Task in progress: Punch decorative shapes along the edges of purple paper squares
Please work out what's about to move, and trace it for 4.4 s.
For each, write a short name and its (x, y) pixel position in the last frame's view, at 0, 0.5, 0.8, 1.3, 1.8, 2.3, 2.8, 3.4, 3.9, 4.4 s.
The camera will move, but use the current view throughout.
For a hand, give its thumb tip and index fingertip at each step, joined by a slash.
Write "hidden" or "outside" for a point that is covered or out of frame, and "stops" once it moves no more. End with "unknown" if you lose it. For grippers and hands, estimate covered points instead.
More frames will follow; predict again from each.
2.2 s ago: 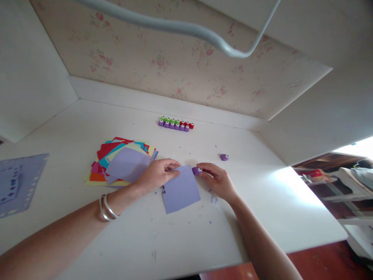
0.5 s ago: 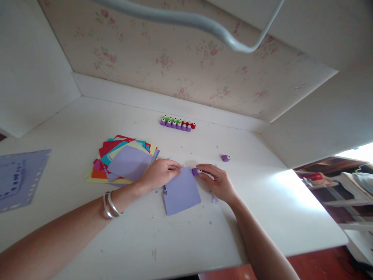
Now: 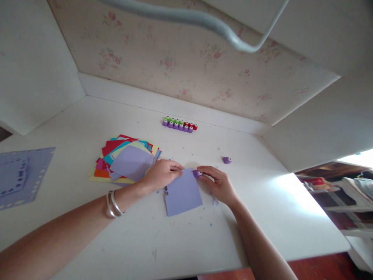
left hand: (183, 172)/(184, 170) (184, 174)/(186, 171) (194, 200)/(194, 191) (196, 213)/(197, 199) stops
right hand: (201, 176)/(197, 172) (198, 178)/(195, 172) (199, 178)/(195, 173) (200, 177)/(196, 173) (200, 178)/(196, 173) (199, 178)/(196, 174) (199, 179)/(196, 174) (200, 179)/(195, 175) (197, 180)/(191, 178) (197, 180)/(193, 179)

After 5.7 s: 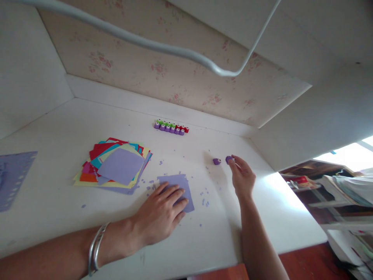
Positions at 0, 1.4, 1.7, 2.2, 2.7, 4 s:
purple paper square: (178, 190) (177, 188) (176, 187) (170, 185) stops
purple craft punch: (230, 159) (225, 165) (224, 165) (224, 164) (226, 162) (224, 160)
left hand: (185, 212)/(189, 203) (181, 220)/(188, 212) (179, 219)/(187, 211) (181, 220)/(187, 205) stops
right hand: (230, 161)/(232, 156) (225, 163)/(228, 159) (228, 163)/(230, 159) (224, 167)/(225, 162) (225, 163)/(226, 159) (227, 162)/(223, 157)

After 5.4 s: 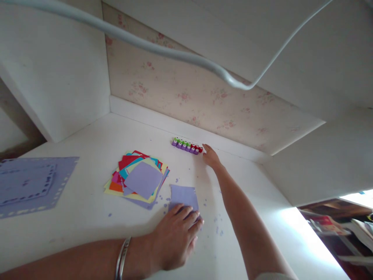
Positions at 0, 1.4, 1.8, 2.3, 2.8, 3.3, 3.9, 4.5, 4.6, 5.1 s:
purple paper square: (184, 200) (189, 207) (187, 207) (187, 216) (186, 212) (187, 212) (187, 213) (193, 212) stops
red craft punch: (204, 151) (203, 194) (203, 196) (202, 197) (203, 197) (203, 197) (200, 198) stops
left hand: (199, 240)/(206, 222) (195, 214)/(194, 195) (191, 213)/(190, 194) (185, 194)/(190, 192) (189, 188)/(190, 192) (189, 188)/(190, 192) (189, 189)/(190, 194) (196, 218)/(195, 200) stops
right hand: (205, 153)/(203, 144) (206, 198)/(202, 191) (207, 200)/(203, 192) (206, 201)/(203, 193) (207, 201)/(203, 193) (206, 202)/(203, 194) stops

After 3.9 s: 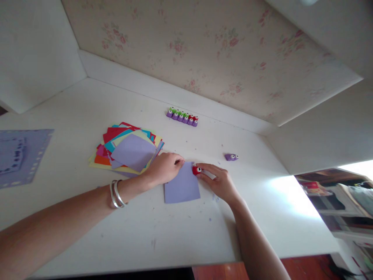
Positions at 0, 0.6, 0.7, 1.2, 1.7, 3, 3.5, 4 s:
left hand: (184, 161)/(185, 166) (191, 188)/(190, 172) stops
right hand: (200, 175)/(195, 167) (203, 174)/(197, 169) (203, 174)/(198, 168) (202, 174)/(197, 168) (203, 165)/(200, 163) (194, 170)/(197, 171) stops

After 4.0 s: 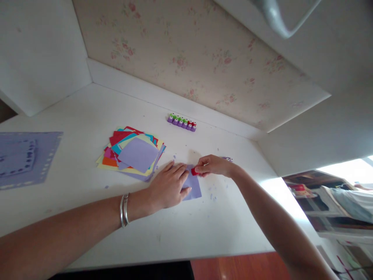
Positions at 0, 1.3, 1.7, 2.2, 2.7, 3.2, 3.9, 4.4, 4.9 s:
purple paper square: (190, 183) (190, 183) (190, 183) (186, 183) (185, 179) (186, 176) stops
red craft punch: (195, 171) (202, 171) (207, 169) (212, 169) (215, 167) (214, 169) (218, 168) stops
left hand: (191, 188)/(191, 174) (191, 188)/(190, 174) (190, 189)/(189, 170) (185, 187)/(189, 165) (183, 183)/(186, 166) (187, 170)/(183, 155) (188, 169)/(185, 156) stops
right hand: (195, 171)/(198, 172) (204, 174)/(200, 171) (209, 171)/(206, 168) (213, 172)/(210, 169) (217, 170)/(213, 165) (215, 171)/(213, 165) (207, 176)/(205, 174) (208, 174)/(205, 175) (208, 174)/(204, 177)

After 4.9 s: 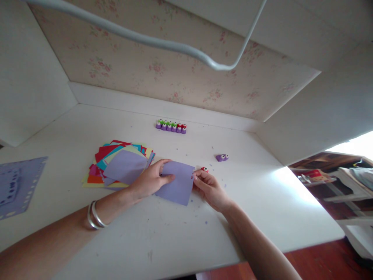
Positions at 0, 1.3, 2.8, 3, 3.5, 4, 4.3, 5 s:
left hand: (176, 175)/(174, 162) (177, 175)/(175, 162) (177, 176)/(175, 163) (178, 175)/(174, 162) (173, 173)/(169, 155) (187, 183)/(185, 182) (184, 181)/(185, 185) (182, 182)/(182, 189)
right hand: (195, 178)/(192, 182) (197, 178)/(192, 179) (197, 176)/(193, 179) (196, 176)/(193, 180) (194, 177)/(191, 181) (189, 181)/(185, 183) stops

